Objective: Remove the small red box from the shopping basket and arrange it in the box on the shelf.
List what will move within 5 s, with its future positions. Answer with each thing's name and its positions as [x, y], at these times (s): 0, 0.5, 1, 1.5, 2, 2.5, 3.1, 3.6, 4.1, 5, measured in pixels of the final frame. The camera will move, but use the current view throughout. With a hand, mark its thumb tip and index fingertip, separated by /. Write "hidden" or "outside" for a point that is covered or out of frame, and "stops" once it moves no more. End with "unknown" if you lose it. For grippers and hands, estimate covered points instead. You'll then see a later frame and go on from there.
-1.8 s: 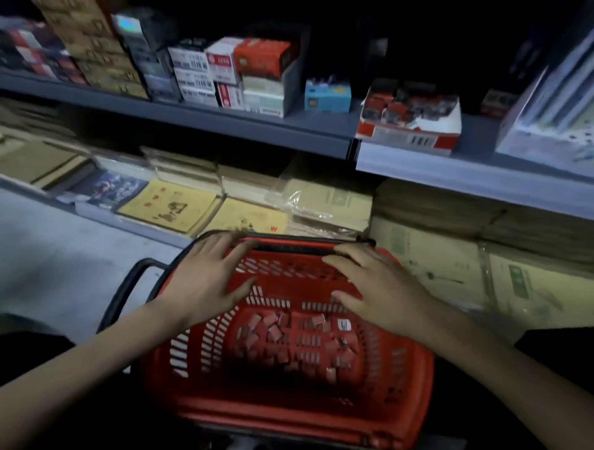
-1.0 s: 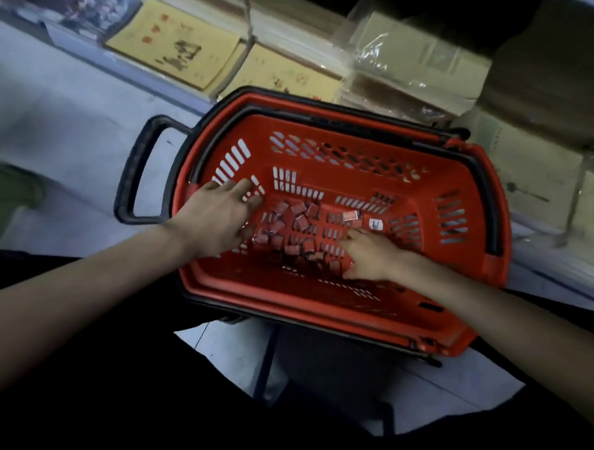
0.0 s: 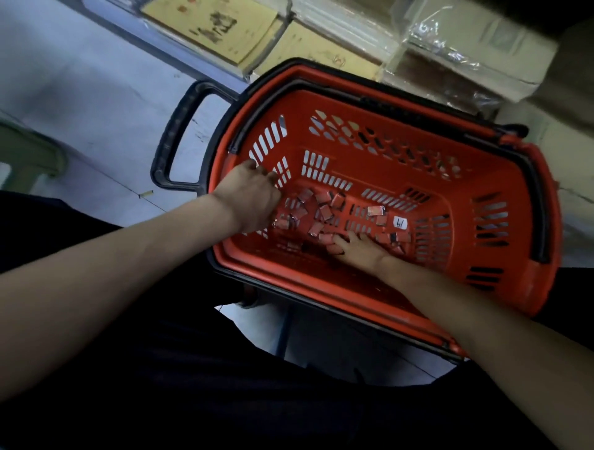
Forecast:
bunch of small red boxes: hidden [373, 226] [358, 187] [309, 160] [287, 176] [287, 183] [294, 185] [341, 182] [356, 148] [294, 152]
left hand: [279, 213]/[269, 196] [312, 193]/[305, 195] [372, 147]/[397, 184] [325, 154]/[339, 150] [302, 165]/[311, 166] [304, 171]/[312, 174] [312, 181]/[323, 181] [353, 151]/[363, 170] [373, 118]/[400, 146] [305, 123]/[322, 136]
right hand: [351, 251]/[329, 246] [388, 237]/[375, 231] [367, 207]/[367, 188] [371, 182]/[374, 174] [348, 250]/[307, 235] [354, 256]/[340, 246] [354, 244]/[352, 235] [346, 193]/[334, 170] [352, 163]/[362, 115] [343, 219]/[333, 198]

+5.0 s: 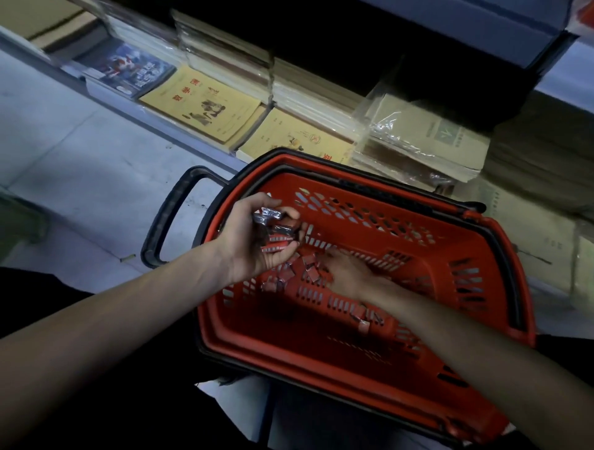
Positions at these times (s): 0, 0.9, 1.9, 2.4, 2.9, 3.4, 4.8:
bunch of small red boxes: [275, 230] [296, 234] [384, 179] [542, 53] outside outside outside
small red box: hidden [351, 215] [414, 162] outside outside hidden hidden
left hand: [284, 204]/[300, 216] [305, 212]/[323, 224] [410, 140]/[410, 164] outside outside outside outside
right hand: [325, 281]/[316, 260] [332, 234]/[347, 191] [409, 167]/[403, 148] outside outside outside outside

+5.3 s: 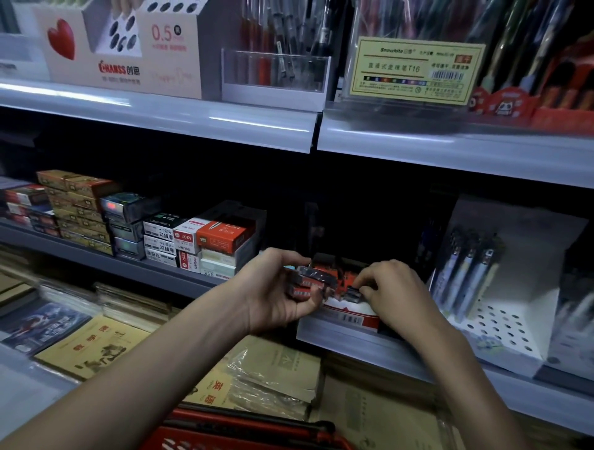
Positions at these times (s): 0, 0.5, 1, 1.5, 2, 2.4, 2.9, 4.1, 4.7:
bunch of small red boxes: [309, 282] [320, 281] [300, 320] outside outside outside outside outside [197, 416]
small red box: hidden [336, 268] [331, 290] hidden hidden hidden hidden hidden hidden
small red box: hidden hidden hidden outside outside outside outside outside [237, 392]
left hand: [315, 266]/[324, 276] [341, 256]/[343, 266] [328, 292]/[329, 292] [233, 434]/[239, 437] outside outside outside outside [216, 378]/[219, 412]
right hand: [364, 285]/[352, 284] [344, 271]/[341, 262] [339, 290]/[336, 283] outside outside outside outside outside [205, 420]/[218, 386]

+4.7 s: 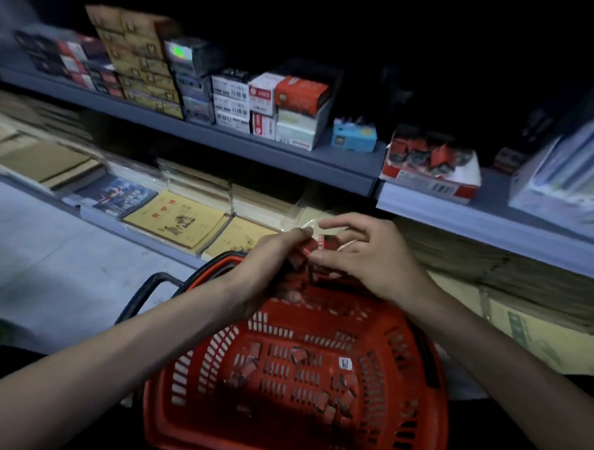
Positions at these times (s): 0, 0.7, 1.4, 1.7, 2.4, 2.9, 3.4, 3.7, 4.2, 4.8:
bunch of small red boxes: [301, 254] [414, 165] [437, 166] [429, 167] [403, 156] [349, 153] [367, 158] [363, 153] [379, 145] [391, 151]
small red box: [328, 243] [459, 156] hidden hidden hidden hidden hidden hidden hidden hidden
small red box: hidden hidden [472, 135] [475, 148] hidden hidden hidden hidden hidden hidden
small red box: hidden hidden hidden hidden [433, 128] [404, 157] hidden hidden hidden hidden
small red box: hidden hidden hidden hidden hidden hidden [398, 132] [419, 145] hidden hidden
small red box: hidden hidden hidden hidden hidden hidden hidden hidden [411, 136] [449, 147]
left hand: [315, 227]/[320, 254] [443, 119]/[436, 150] [487, 109]/[469, 139] [439, 147]/[445, 155] [433, 136]/[436, 138] [358, 142]/[358, 143] [404, 134]/[399, 133] [371, 140]/[379, 134] [393, 113]/[391, 129] [394, 147]/[402, 132]
right hand: [311, 257]/[318, 233] [475, 147]/[472, 142] [465, 142]/[459, 141] [480, 147]/[486, 139] [437, 134]/[439, 124] [416, 160]/[408, 151] [405, 130]/[400, 129] [420, 149]/[421, 140] [429, 119]/[424, 127] [456, 149]/[449, 138]

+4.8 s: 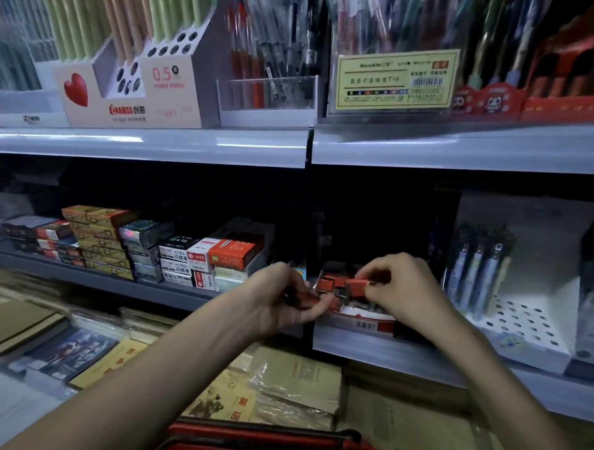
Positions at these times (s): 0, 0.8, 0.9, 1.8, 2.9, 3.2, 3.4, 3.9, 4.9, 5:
bunch of small red boxes: [304, 299] [314, 296] [316, 296] [321, 279] [344, 284] [366, 281] hidden hidden hidden hidden
small red box: hidden [337, 280] [343, 282] [356, 295] hidden hidden hidden hidden hidden hidden
left hand: [306, 296]/[312, 281] [337, 281]/[336, 284] [342, 277]/[342, 280] [332, 269]/[338, 273] [342, 266]/[332, 276] [375, 279]/[373, 261] [379, 304]/[389, 293] [355, 321]/[374, 296] outside outside
right hand: [365, 288]/[355, 279] [359, 277]/[348, 277] [353, 273]/[349, 272] [362, 293]/[350, 292] [377, 315]/[377, 308] [401, 295]/[383, 294] [407, 292]/[389, 285] [382, 306]/[376, 288] outside outside

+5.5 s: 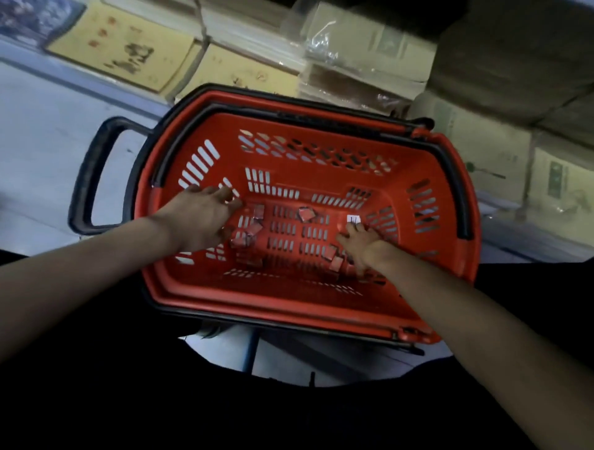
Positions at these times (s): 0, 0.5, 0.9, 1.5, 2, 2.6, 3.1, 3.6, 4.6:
handful of small red boxes: hidden hidden hidden hidden hidden [331, 219] [277, 192] [269, 200] [227, 239]
left hand: [237, 227]/[244, 198] [240, 230]/[243, 199] [240, 226]/[244, 197] [239, 227]/[244, 201] [240, 230]/[242, 211] [272, 209]/[274, 217] [282, 158]/[294, 173] [285, 175]/[304, 182] [247, 227]/[246, 240]
right hand: [360, 272]/[339, 235] [353, 281]/[336, 243] [347, 277]/[337, 245] [353, 274]/[340, 243] [363, 264]/[346, 242] [326, 238]/[332, 211] [279, 216]/[268, 164] [332, 223]/[322, 219] [333, 267]/[318, 263]

